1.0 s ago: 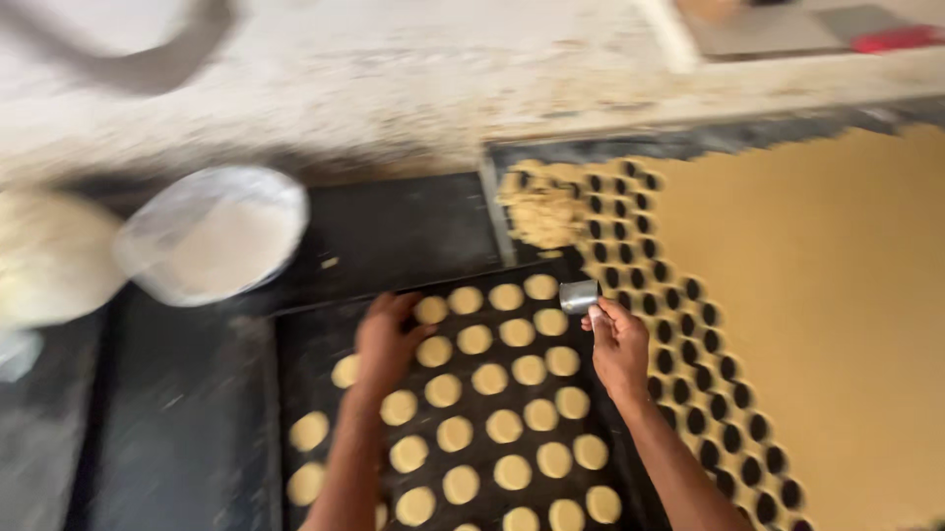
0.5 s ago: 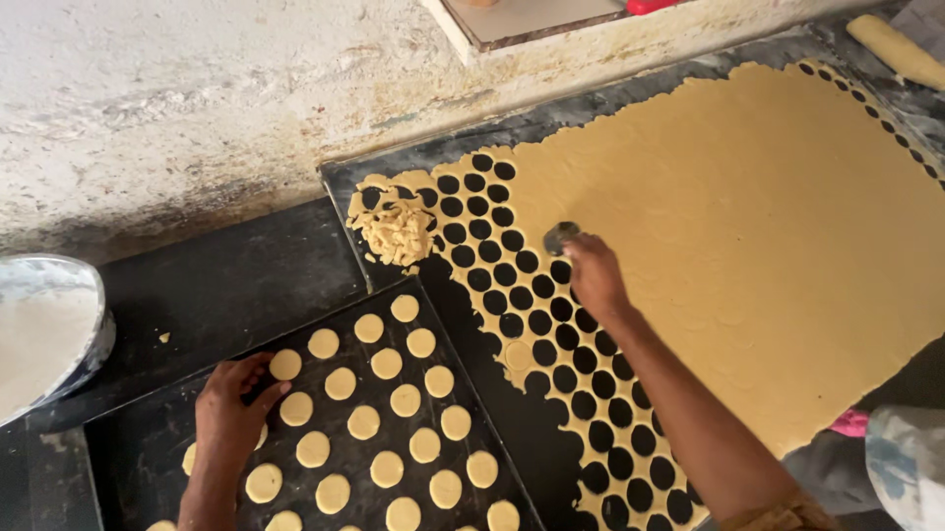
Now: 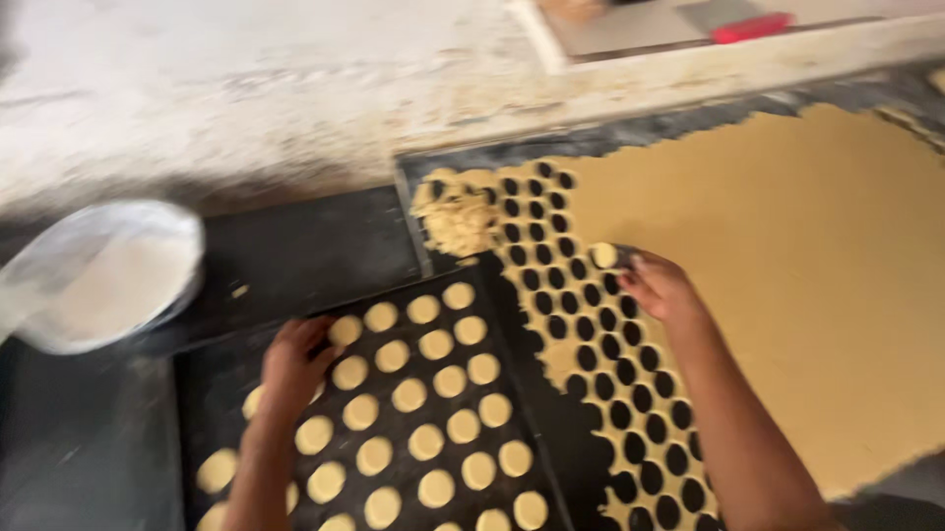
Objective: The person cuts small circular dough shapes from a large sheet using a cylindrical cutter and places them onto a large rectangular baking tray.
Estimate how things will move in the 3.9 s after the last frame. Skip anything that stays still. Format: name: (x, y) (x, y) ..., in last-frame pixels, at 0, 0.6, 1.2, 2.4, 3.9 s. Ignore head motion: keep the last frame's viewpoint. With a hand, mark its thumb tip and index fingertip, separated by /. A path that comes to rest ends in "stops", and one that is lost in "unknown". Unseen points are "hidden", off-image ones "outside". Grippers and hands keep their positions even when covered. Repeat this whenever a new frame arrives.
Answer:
cylindrical metal cutter: (619, 257) (331, 315) (629, 246) (316, 316) (603, 212)
small round dough piece: (604, 255) (307, 339) stops
left hand: (336, 351)/(330, 319) (324, 357)/(307, 325) (306, 365)/(288, 335) (275, 368)/(258, 340) (234, 373)/(225, 342)
right hand: (626, 246)/(617, 243) (350, 329)/(341, 318) (638, 261)/(632, 250) (341, 331)/(335, 314) (601, 209)/(597, 200)

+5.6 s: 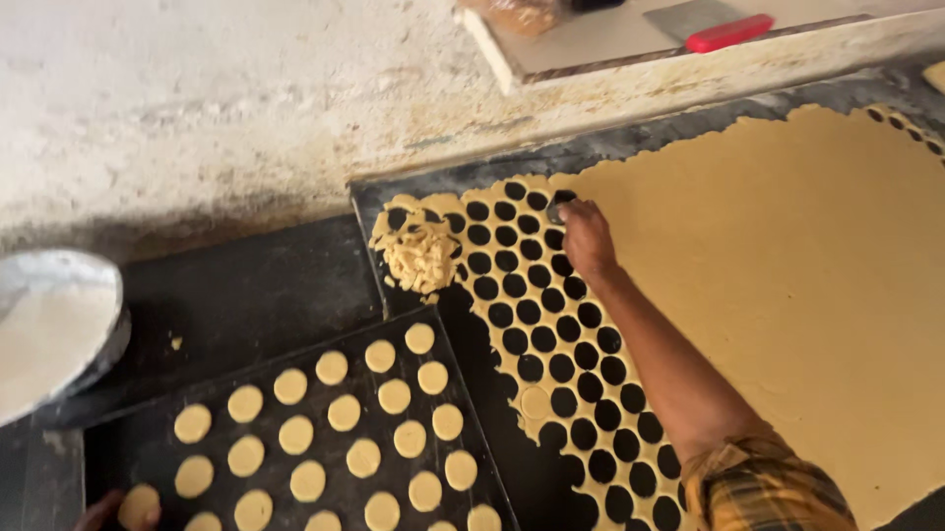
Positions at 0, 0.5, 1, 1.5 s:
cylindrical metal cutter: (561, 209) (512, 250) (180, 391) (578, 442)
small round dough piece: hidden (157, 486) (173, 481) (187, 476)
small round dough piece: hidden (499, 250) (181, 419) (178, 424)
right hand: (572, 218)/(558, 208) (518, 242)/(509, 241) (219, 399)/(195, 396) (603, 452)/(586, 436)

